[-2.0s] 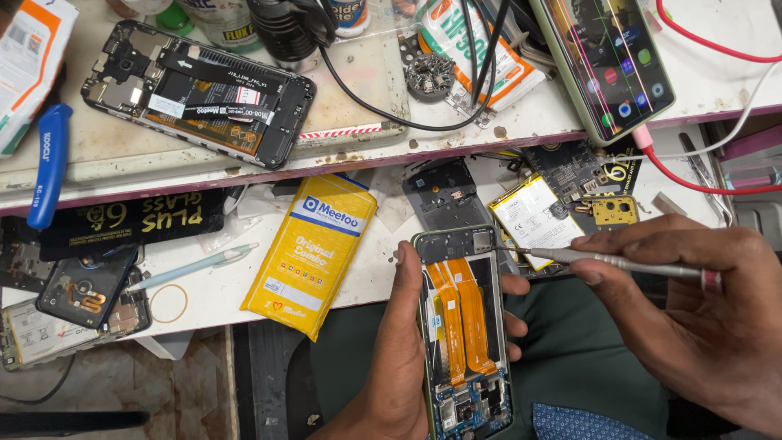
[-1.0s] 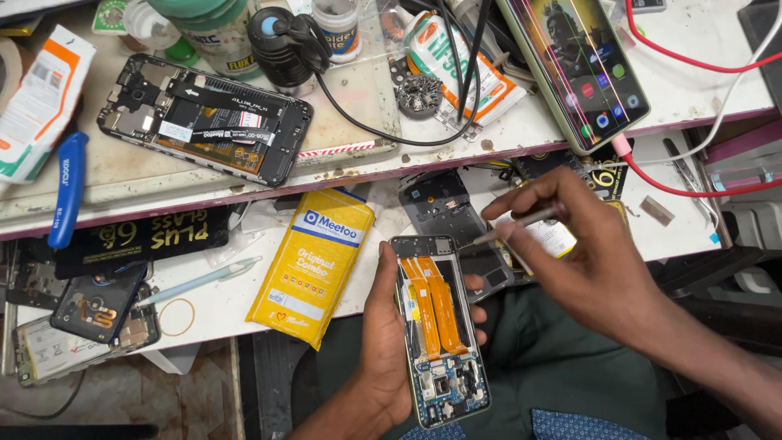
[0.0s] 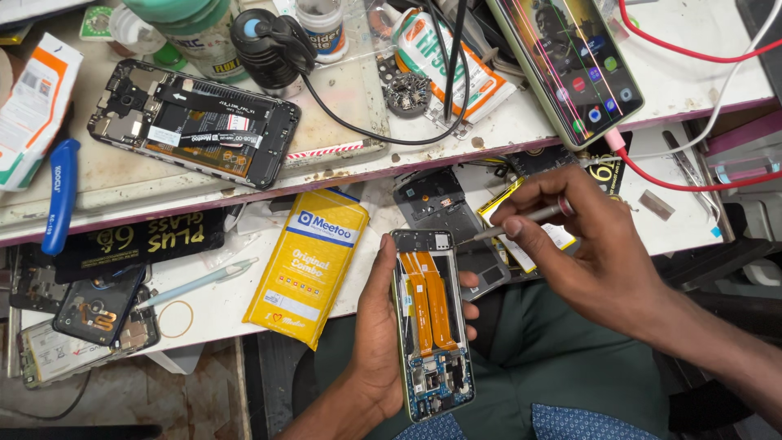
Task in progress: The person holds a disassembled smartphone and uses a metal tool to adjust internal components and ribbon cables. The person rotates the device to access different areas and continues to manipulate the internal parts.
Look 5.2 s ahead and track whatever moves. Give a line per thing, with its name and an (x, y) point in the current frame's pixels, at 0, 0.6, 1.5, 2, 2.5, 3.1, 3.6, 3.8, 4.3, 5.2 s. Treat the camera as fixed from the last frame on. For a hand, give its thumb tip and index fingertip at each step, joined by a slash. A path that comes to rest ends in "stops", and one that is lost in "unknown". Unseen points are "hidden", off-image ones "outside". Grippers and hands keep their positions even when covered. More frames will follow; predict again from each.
metal precision screwdriver: (513, 225) (515, 227) (513, 224) (510, 231) (517, 226) (522, 224) (537, 215) (522, 220) (537, 214) (529, 214)
left hand: (379, 241)/(454, 259) (375, 239)/(453, 256) (366, 240)/(448, 257) (372, 234)/(470, 252) (376, 237)/(462, 246) (380, 236)/(472, 250) (394, 233)/(495, 258) (384, 235)/(473, 251) (387, 234)/(473, 255) (385, 237)/(467, 257)
right hand: (513, 225)/(520, 202) (512, 228)/(524, 203) (515, 225)/(523, 199) (509, 241)/(507, 208) (514, 235)/(517, 202) (519, 229)/(536, 201) (529, 220)/(545, 201) (518, 248)/(525, 210) (542, 230)/(546, 185) (526, 219)/(540, 179)

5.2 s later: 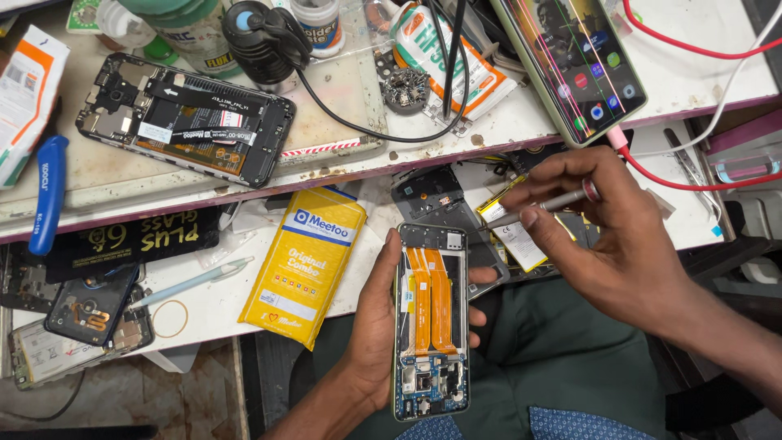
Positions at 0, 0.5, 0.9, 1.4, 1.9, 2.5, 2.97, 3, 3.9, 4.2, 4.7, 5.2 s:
opened smartphone with orange ribbon cables: (433, 320) (428, 314) (431, 317) (432, 316) (441, 322) (447, 328) (443, 327) (443, 327) (442, 328) (445, 326) (439, 324) (437, 324)
metal precision screwdriver: (532, 210) (520, 218) (511, 226) (529, 216) (531, 227) (526, 228) (529, 225) (530, 224) (536, 232) stops
left hand: (385, 233)/(468, 254) (364, 235)/(462, 249) (377, 226)/(479, 247) (375, 233)/(462, 246) (396, 237)/(478, 253) (406, 243)/(481, 255) (406, 240)/(484, 256) (406, 241)/(484, 255) (404, 250)/(477, 258) (402, 252)/(473, 257) (396, 248)/(469, 259) (388, 246)/(466, 256)
right hand: (529, 215)/(543, 175) (522, 220)/(530, 184) (512, 233)/(516, 194) (530, 216)/(546, 178) (527, 233)/(544, 199) (526, 238)/(539, 224) (529, 231)/(535, 191) (526, 223)/(535, 186) (550, 249)/(537, 205) (541, 242)/(541, 208) stops

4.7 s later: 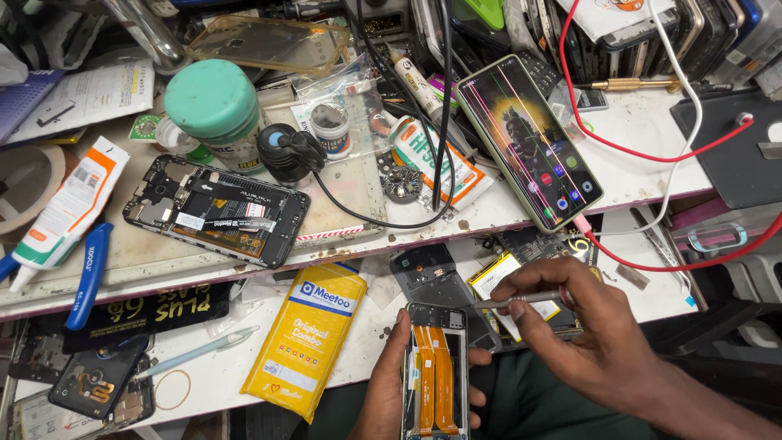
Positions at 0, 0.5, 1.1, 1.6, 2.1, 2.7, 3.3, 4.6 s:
metal precision screwdriver: (513, 301) (514, 300) (501, 302) (684, 232) (611, 185) (632, 178) (637, 182) (630, 173)
left hand: (394, 315)/(461, 325) (387, 313)/(457, 322) (381, 306)/(465, 319) stops
right hand: (518, 312)/(519, 283) (517, 310)/(519, 283) (502, 315)/(497, 284) (652, 226)/(672, 203) (597, 188)/(598, 172) (622, 185)/(623, 157) (620, 182)/(631, 163) (605, 170)/(606, 152)

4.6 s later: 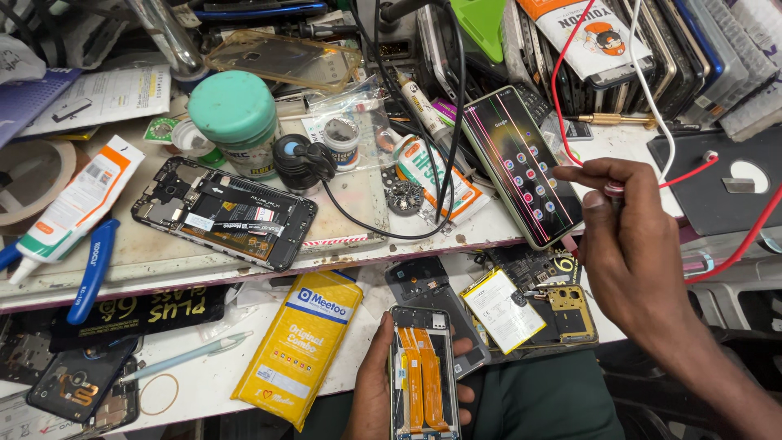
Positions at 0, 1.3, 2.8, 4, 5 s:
opened smartphone with orange ribbon cables: (424, 390) (421, 384) (419, 383) (424, 392) (441, 400)
metal precision screwdriver: (613, 194) (604, 149) (551, 132) (528, 328) (510, 341)
left hand: (378, 318)/(445, 328) (380, 317)/(447, 330) (378, 320)/(447, 332) (377, 323)/(445, 330) (395, 331)/(466, 336)
right hand: (592, 190)/(592, 175) (580, 150)/(568, 143) (540, 145)/(553, 73) (521, 333)/(536, 312) (495, 344)/(524, 331)

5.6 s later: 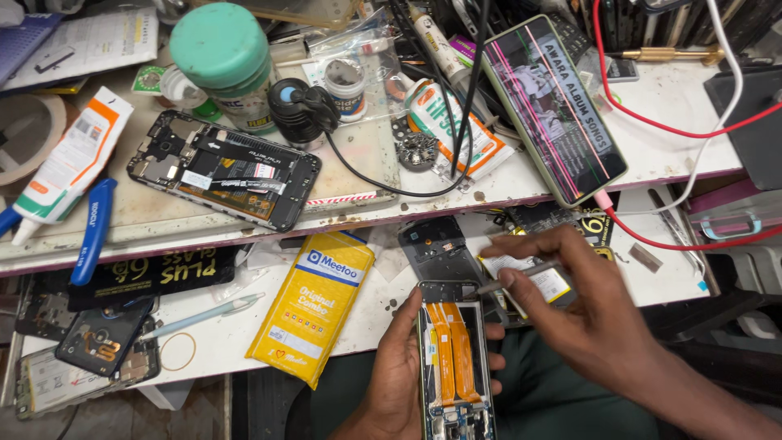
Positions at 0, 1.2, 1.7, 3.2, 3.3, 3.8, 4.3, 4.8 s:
right hand: (507, 276)/(515, 249) (512, 288)/(518, 252) (510, 294)/(517, 259) (509, 289)/(518, 254) (515, 289)/(522, 252) (515, 290)/(523, 253) (510, 292)/(519, 261) (508, 292)/(517, 259)

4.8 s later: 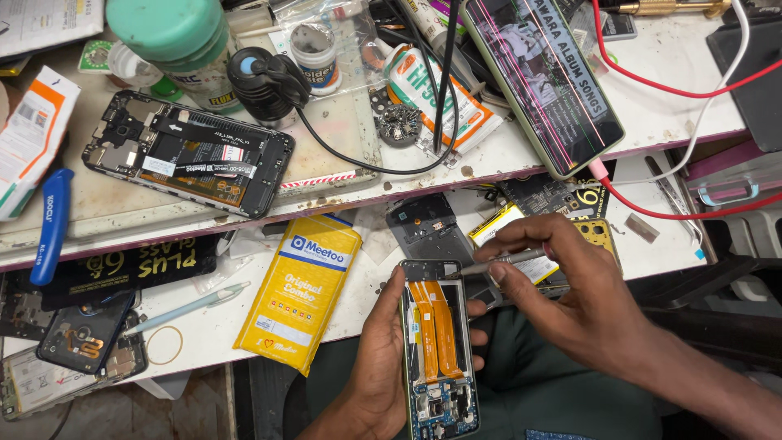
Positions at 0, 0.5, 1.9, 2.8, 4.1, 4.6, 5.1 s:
opened smartphone with orange ribbon cables: (439, 352) (439, 352) (446, 357) (447, 360) (447, 363) stops
left hand: (391, 271)/(465, 286) (393, 271)/(467, 290) (404, 275)/(473, 286) (408, 277)/(477, 298) (410, 277)/(479, 296) (411, 279)/(480, 300) (412, 281)/(480, 304)
right hand: (499, 272)/(508, 236) (507, 270)/(514, 238) (500, 280)/(513, 248) (493, 277)/(490, 222) (507, 268)/(514, 232) (502, 266)/(517, 232) (502, 272)/(516, 252)

